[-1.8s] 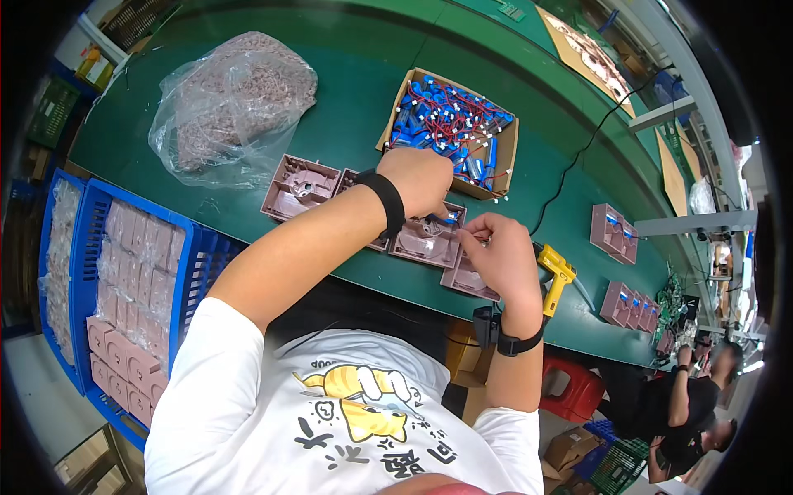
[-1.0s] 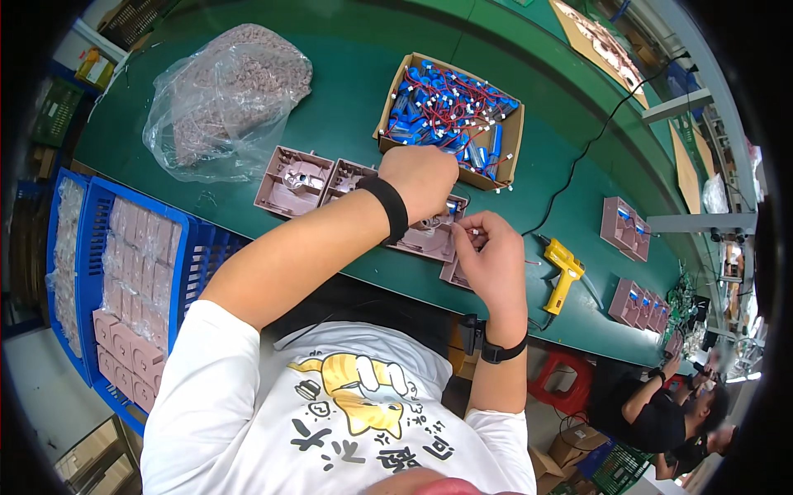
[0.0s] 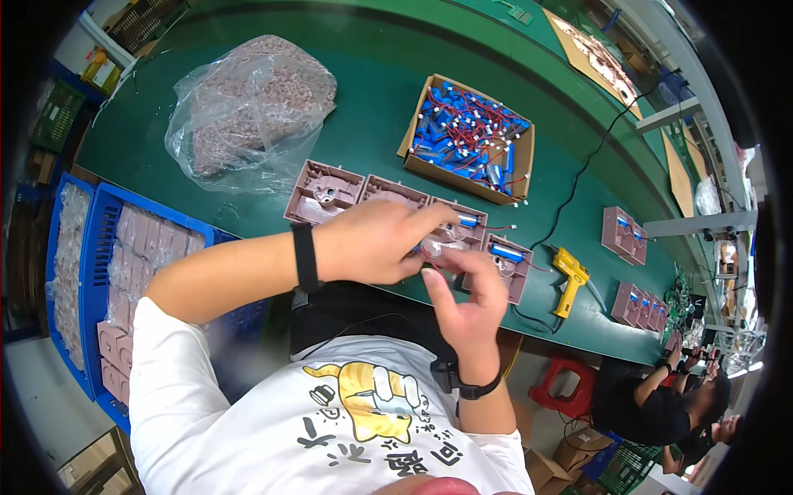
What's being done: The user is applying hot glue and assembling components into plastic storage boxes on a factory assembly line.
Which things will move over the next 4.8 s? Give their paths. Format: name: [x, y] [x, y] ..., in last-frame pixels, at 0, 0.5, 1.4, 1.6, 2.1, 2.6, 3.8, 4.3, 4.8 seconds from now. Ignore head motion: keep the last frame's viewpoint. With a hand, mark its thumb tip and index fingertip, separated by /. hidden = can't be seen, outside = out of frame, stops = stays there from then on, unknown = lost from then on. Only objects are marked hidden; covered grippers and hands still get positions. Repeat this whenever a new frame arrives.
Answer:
blue battery with red wire: [430, 249] [410, 239] [409, 211] [411, 208] [408, 206] [406, 202] hidden hidden hidden
blue battery with red wire: hidden hidden hidden hidden hidden hidden [364, 193] [370, 194] [340, 184]
left hand: [425, 258]/[441, 230] [392, 236]/[416, 209] [388, 200]/[393, 190] [399, 205]/[396, 197] [405, 212]/[402, 202] [402, 210]/[398, 204] [361, 206]/[367, 194] [326, 167]/[339, 146] [320, 182]/[333, 171]
right hand: [434, 266]/[448, 252] [410, 248]/[417, 231] [418, 218]/[425, 204] [418, 218]/[426, 208] [430, 242]/[433, 234] [494, 175]/[505, 165] [402, 177]/[390, 185] [378, 205]/[391, 197] [345, 190]/[357, 182]

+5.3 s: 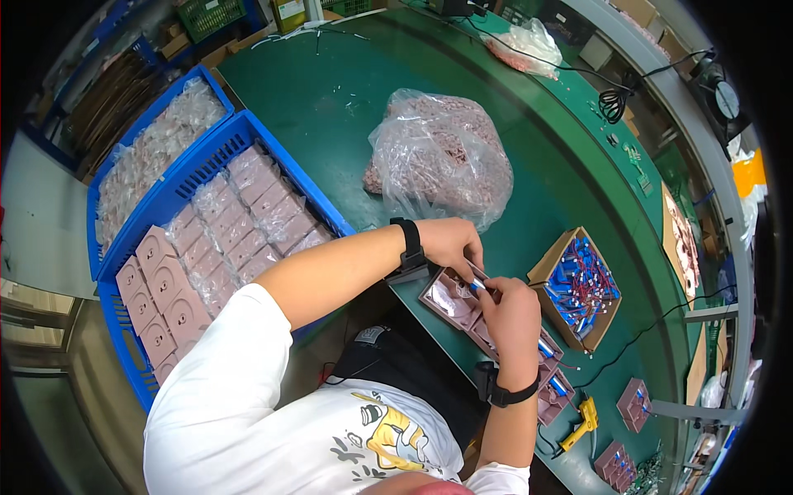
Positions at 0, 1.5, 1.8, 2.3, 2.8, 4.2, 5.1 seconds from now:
yellow hot glue gun: [589, 416] [589, 416] [589, 416] [587, 413] [588, 410] [599, 434] [575, 413]
pink plastic box: [554, 396] [554, 396] [554, 396] [554, 396] [554, 396] [538, 395] [537, 397]
left hand: [468, 283]/[474, 271] [469, 278]/[468, 269] [490, 268]/[500, 258] [617, 444]/[615, 416] [577, 406]/[564, 389] [543, 385]/[551, 377] [537, 377]/[548, 375]
right hand: [486, 292]/[494, 285] [562, 441]/[568, 444] [562, 430]/[571, 440] [564, 428]/[570, 438] [562, 427]/[569, 438] [573, 446]/[580, 434] [556, 421]/[556, 416]

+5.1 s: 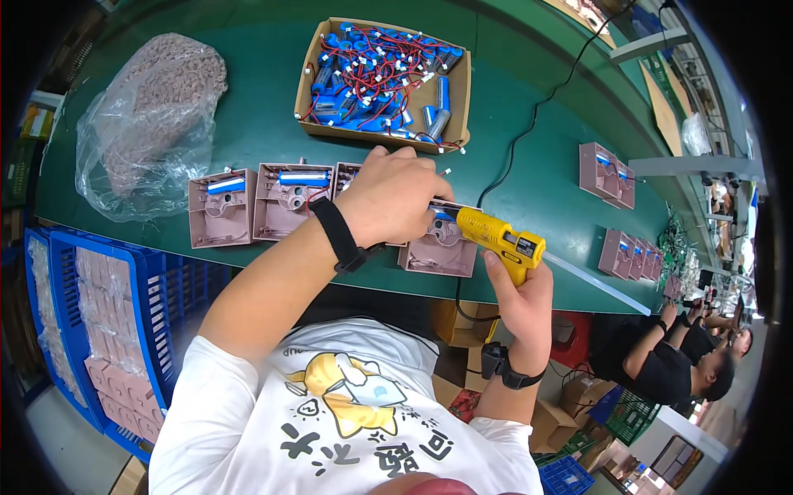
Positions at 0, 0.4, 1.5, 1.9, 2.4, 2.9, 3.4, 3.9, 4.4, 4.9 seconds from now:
yellow hot glue gun: [502, 239] [500, 226] [501, 248] [505, 253] [505, 255] [487, 246] [506, 238] [572, 338] [562, 350] [557, 315]
pink plastic box: [440, 240] [442, 242] [442, 239] [444, 238] [442, 237] [440, 236] [447, 238] [556, 244] [597, 251] [597, 251]
right hand: [489, 258]/[489, 249] [486, 242]/[490, 237] [490, 259]/[504, 252] [494, 266]/[510, 262] [491, 264]/[501, 262] [479, 257]/[491, 247] [493, 255]/[498, 244] [556, 344]/[543, 326] [545, 350]/[532, 335] [542, 319]/[527, 301]

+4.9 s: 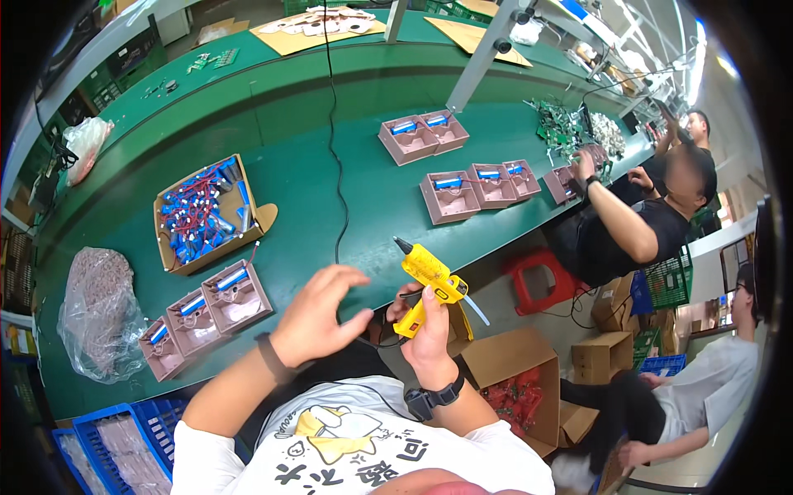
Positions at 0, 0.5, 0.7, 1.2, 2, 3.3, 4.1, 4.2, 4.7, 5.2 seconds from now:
yellow hot glue gun: [432, 276] [348, 276] [297, 283] [320, 309] [319, 315] [299, 319] [288, 316] [292, 315] [298, 305] [331, 257]
pink plastic box: [449, 197] [449, 197] [449, 197] [451, 196] [453, 203] [453, 203] [453, 203] [453, 203] [416, 149] [431, 140]
pair of pink plastic boxes: [423, 135] [423, 135] [423, 135] [423, 135] [418, 135] [480, 151] [461, 130] stops
left hand: [367, 314]/[364, 283] [362, 337]/[358, 328] [336, 335]/[331, 328] [342, 354]/[338, 348] [344, 364]/[338, 348] [333, 351]/[329, 345] [327, 345]/[320, 334] [331, 344]/[325, 333] [329, 341]/[327, 332] [348, 312]/[339, 310]
right hand: [431, 289]/[409, 285] [405, 315]/[406, 294] [482, 224]/[484, 213] [471, 218]/[472, 208] [443, 134]/[438, 130] [490, 135]/[491, 134] [448, 167]/[458, 139] [458, 202]/[470, 160] [408, 153]/[433, 131] [389, 279]/[385, 269]

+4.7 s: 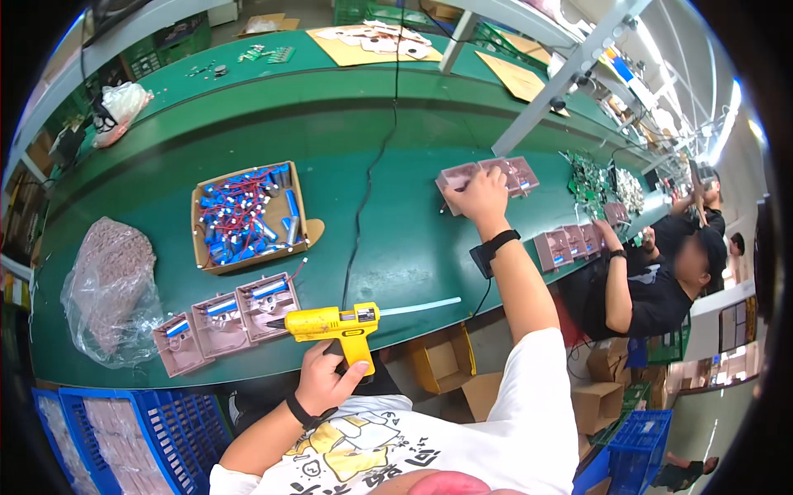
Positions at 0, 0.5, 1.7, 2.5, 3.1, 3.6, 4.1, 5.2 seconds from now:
yellow hot glue gun: [335, 324] [379, 284] [406, 311] [367, 304] [370, 296] [367, 295] [367, 302] [360, 306]
pink plastic box: [269, 307] [269, 307] [314, 329] [315, 334] stops
blue battery with red wire: [269, 290] [269, 290] [309, 308] stops
left hand: [362, 363]/[358, 354] [389, 340]/[377, 335] [315, 320]/[311, 294] [306, 320]/[311, 297] [315, 316]/[317, 299] [322, 314]/[323, 296] [315, 313]/[322, 296] [313, 316]/[323, 295]
right hand: [452, 190]/[478, 173] [430, 313]/[426, 302] [398, 330]/[392, 316] [359, 324]/[359, 312] [363, 315]/[363, 307] [360, 312]/[361, 312] [359, 320]/[360, 313] [349, 324]/[355, 310]

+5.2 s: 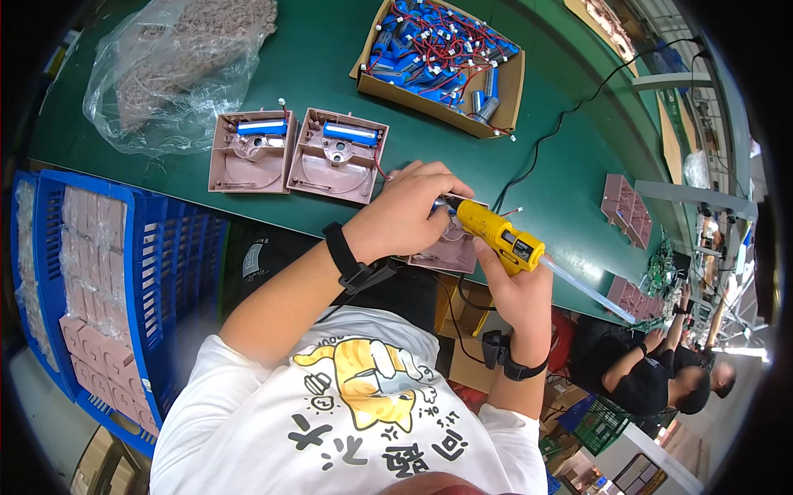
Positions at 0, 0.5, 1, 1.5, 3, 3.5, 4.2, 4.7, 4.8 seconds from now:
yellow hot glue gun: [501, 236] [518, 248] [511, 251] [508, 260] [542, 280] [535, 279] [474, 302] [539, 288] [531, 290]
pink plastic box: [337, 155] [337, 155] [337, 155] [337, 155] [337, 155] [337, 155] [337, 155] [358, 175] [365, 198]
blue battery with red wire: [351, 134] [351, 134] [351, 134] [351, 134] [351, 134] [351, 134] [351, 134] [364, 148] [372, 173]
left hand: [439, 209]/[466, 196] [444, 212]/[466, 199] [446, 212]/[466, 197] [445, 212]/[465, 198] [442, 209]/[458, 190] [442, 212]/[454, 196] [430, 347]/[453, 308] [345, 201]/[352, 120] [359, 228]/[362, 151]
right hand: [479, 246]/[488, 235] [495, 251]/[507, 246] [496, 256]/[510, 268] [484, 269]/[496, 276] [530, 285]/[516, 275] [525, 282]/[512, 273] [480, 323]/[481, 276] [524, 301]/[520, 273] [517, 307]/[514, 280]

